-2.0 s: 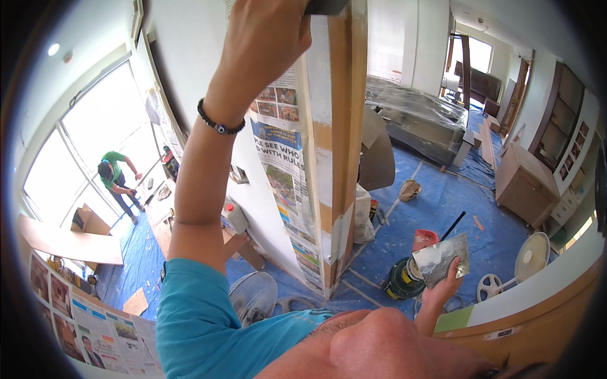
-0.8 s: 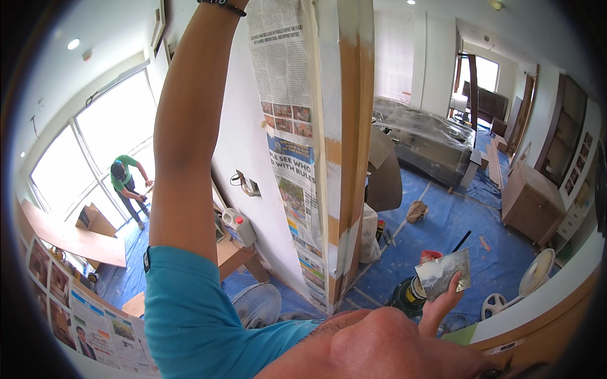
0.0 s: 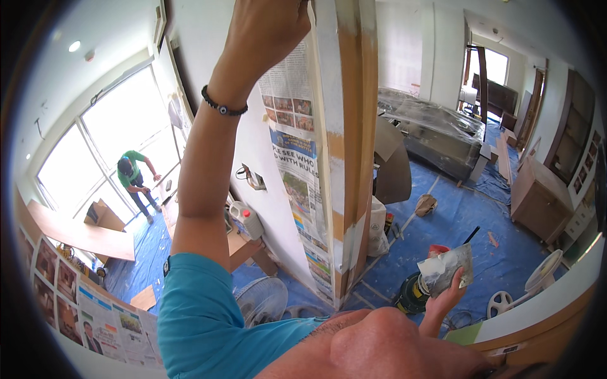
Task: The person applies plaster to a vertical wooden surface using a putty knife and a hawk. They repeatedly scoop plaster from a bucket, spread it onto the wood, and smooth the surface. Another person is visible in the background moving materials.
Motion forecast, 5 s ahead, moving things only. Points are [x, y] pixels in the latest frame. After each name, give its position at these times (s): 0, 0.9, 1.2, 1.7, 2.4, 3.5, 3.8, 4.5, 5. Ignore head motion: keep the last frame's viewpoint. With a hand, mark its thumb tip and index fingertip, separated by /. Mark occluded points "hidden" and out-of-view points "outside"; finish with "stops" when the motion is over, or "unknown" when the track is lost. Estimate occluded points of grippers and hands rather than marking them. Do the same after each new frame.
dark metal putty scraper blade: hidden [320, 176] [314, 289] [280, 290] hidden hidden hidden [272, 25] outside
wide plaster-smeared metal plate (hawk): [446, 269] [405, 263] [351, 267] [348, 299] [418, 274] [422, 273] [422, 275] [427, 279] [462, 299]
left hand: outside [290, 194]/[306, 156] [307, 300]/[312, 277] [275, 301]/[288, 294] unknown
right hand: [464, 269]/[461, 263] [426, 255]/[417, 244] [360, 262]/[346, 255] [362, 287]/[348, 281] [434, 267]/[428, 258] [439, 266]/[431, 258] [438, 267]/[431, 259] [444, 270]/[435, 262] [477, 293]/[469, 283]

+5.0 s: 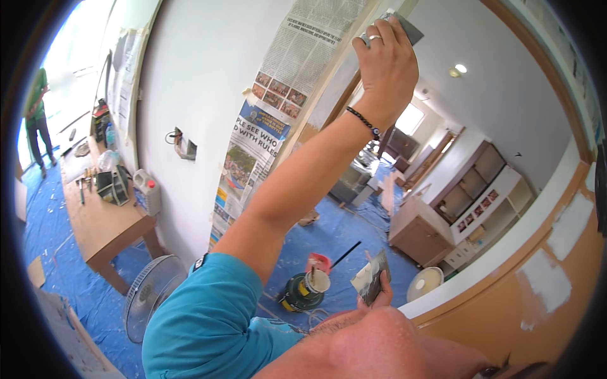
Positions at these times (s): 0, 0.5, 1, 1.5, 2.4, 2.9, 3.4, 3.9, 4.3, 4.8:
dark metal putty scraper blade: [394, 33] [400, 15] [388, 28] [388, 61] [306, 251] [290, 246] [312, 254] [305, 259] [298, 205] [369, 68]
wide plaster-smeared metal plate (hawk): [372, 278] [393, 305] [388, 302] [384, 302] [359, 263] [314, 269] [324, 248] [333, 250] [371, 261] [398, 272]
left hand: [397, 47]/[388, 20] [407, 25]/[391, 6] [395, 43]/[379, 17] [381, 84]/[379, 52] [297, 249]/[300, 237] [282, 244]/[279, 238] [307, 276]/[320, 258] [302, 281]/[314, 259] [303, 214]/[295, 196] [358, 88]/[355, 60]
right hand: [384, 272]/[376, 266] [402, 306]/[397, 301] [398, 301]/[393, 296] [395, 298]/[390, 293] [381, 260]/[372, 249] [327, 255]/[316, 252] [331, 239]/[322, 236] [341, 250]/[337, 242] [389, 258]/[386, 253] [415, 269]/[413, 266]

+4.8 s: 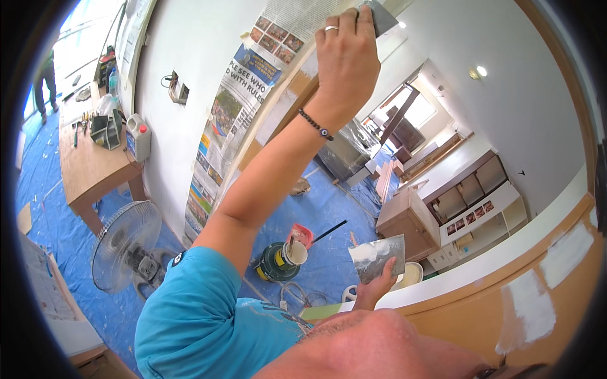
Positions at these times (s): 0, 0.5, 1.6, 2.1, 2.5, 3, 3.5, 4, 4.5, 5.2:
dark metal putty scraper blade: [377, 19] [386, 27] hidden [357, 32] [361, 29] [357, 34] [348, 56] [351, 69] [338, 78] [336, 82]
wide plaster-smeared metal plate (hawk): [377, 258] [374, 260] [374, 262] [371, 262] [371, 263] [370, 263] [369, 264] [369, 267] [369, 264] [353, 263]
left hand: [362, 38]/[362, 8] [370, 43]/[374, 12] [375, 20]/outside [349, 54]/[350, 26] [350, 51]/[350, 23] [344, 57]/[346, 28] [335, 76]/[340, 45] [334, 88]/[340, 57] [321, 102]/[329, 67] [325, 100]/[332, 68]

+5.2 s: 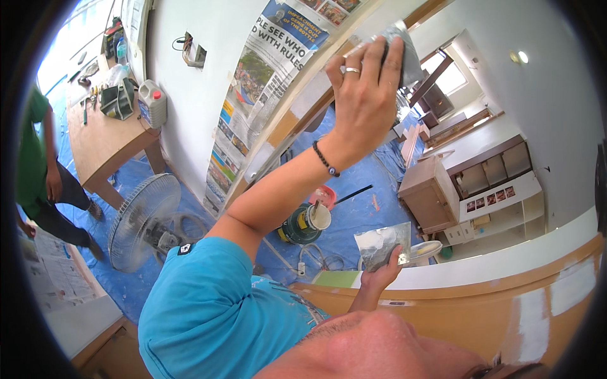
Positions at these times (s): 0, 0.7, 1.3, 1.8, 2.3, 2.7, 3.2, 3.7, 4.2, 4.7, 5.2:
dark metal putty scraper blade: [398, 57] [378, 176] hidden hidden hidden outside [469, 55] [405, 6] [351, 25] [400, 113] [265, 138]
wide plaster-smeared metal plate (hawk): [383, 246] [376, 151] [383, 154] [382, 159] [379, 152] [376, 148] [374, 159] [372, 158] [368, 133] [356, 138] [341, 145]
left hand: [381, 76]/[397, 40] [344, 181]/[387, 183] outside outside outside outside [438, 49]/[456, 29] [391, 24]/outside [351, 44]/[355, 7] [364, 121]/[394, 93] [257, 138]/[261, 128]
right hand: [401, 247]/[398, 240] [386, 159]/[374, 147] [398, 151]/[393, 140] [397, 157]/[391, 147] [395, 150]/[388, 141] [392, 147]/[383, 134] [393, 153]/[387, 139] [388, 157]/[382, 148] [386, 130]/[381, 118] [385, 139]/[378, 124] [367, 150]/[360, 132]

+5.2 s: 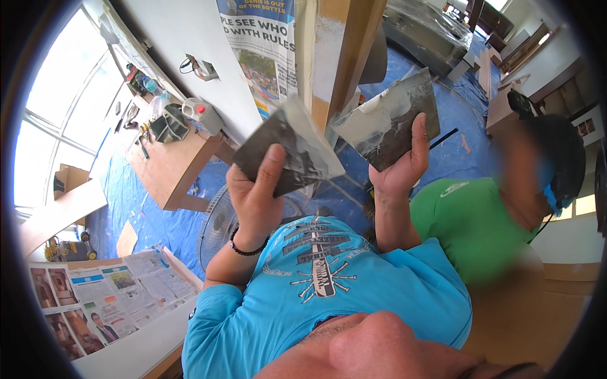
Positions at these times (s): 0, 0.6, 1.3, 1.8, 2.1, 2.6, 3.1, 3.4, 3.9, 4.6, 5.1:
dark metal putty scraper blade: [287, 150] [291, 158] [277, 186] [314, 193] [303, 124] [347, 49] [329, 57] [364, 62] [363, 73] [349, 96] [363, 104]
wide plaster-smeared metal plate (hawk): [391, 120] [340, 194] [383, 182] [363, 208] [386, 187] [408, 177] [409, 172] [411, 172] [413, 171] [410, 167] [412, 164]
left hand: [276, 155]/[279, 138] [289, 169]/[287, 154] [283, 191]/[288, 172] [309, 185]/[313, 178] [307, 139]/[297, 114] [345, 78]/[324, 33] [331, 83]/[315, 44] [354, 101]/[345, 50] [365, 107]/[348, 60] [344, 112]/[339, 76] [351, 123]/[346, 83]
right hand: [426, 120]/[411, 97] [362, 169]/[346, 156] [414, 177]/[391, 156] [371, 197]/[365, 187] [403, 178]/[397, 167] [424, 168]/[418, 157] [423, 162]/[414, 152] [427, 162]/[417, 153] [427, 160]/[419, 150] [425, 156]/[415, 147] [424, 155]/[416, 147]

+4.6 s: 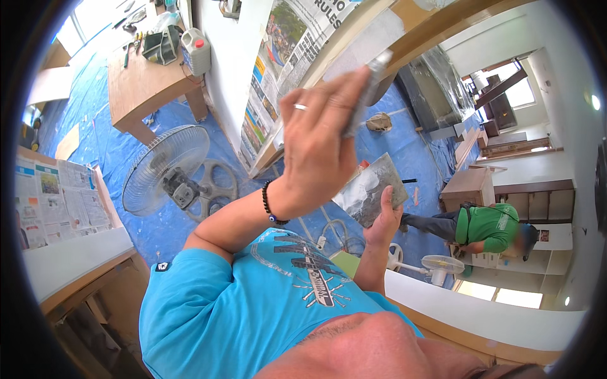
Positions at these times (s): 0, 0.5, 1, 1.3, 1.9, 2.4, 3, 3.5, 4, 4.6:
dark metal putty scraper blade: [366, 93] [371, 108] [365, 109] [352, 86] [365, 119] [351, 123] [336, 147] [361, 218] [311, 173] [296, 183]
wide plaster-smeared metal plate (hawk): [371, 190] [374, 189] [370, 187] [368, 186] [371, 189] [371, 188] [367, 185] [370, 182] [385, 187] [346, 192]
left hand: [351, 105]/[370, 70] [348, 120]/[370, 81] [343, 115]/[361, 81] [340, 114]/[348, 68] [330, 135]/[352, 91] [329, 138]/[345, 97] [324, 151]/[340, 128] [343, 238]/[370, 233] [312, 178]/[316, 168] [289, 184]/[293, 176]
right hand: [391, 186]/[383, 175] [390, 185]/[384, 174] [389, 183]/[381, 172] [388, 181]/[380, 171] [390, 184]/[384, 173] [390, 183]/[384, 173] [388, 178]/[379, 167] [380, 183]/[365, 174] [407, 188]/[396, 171] [355, 188]/[350, 181]

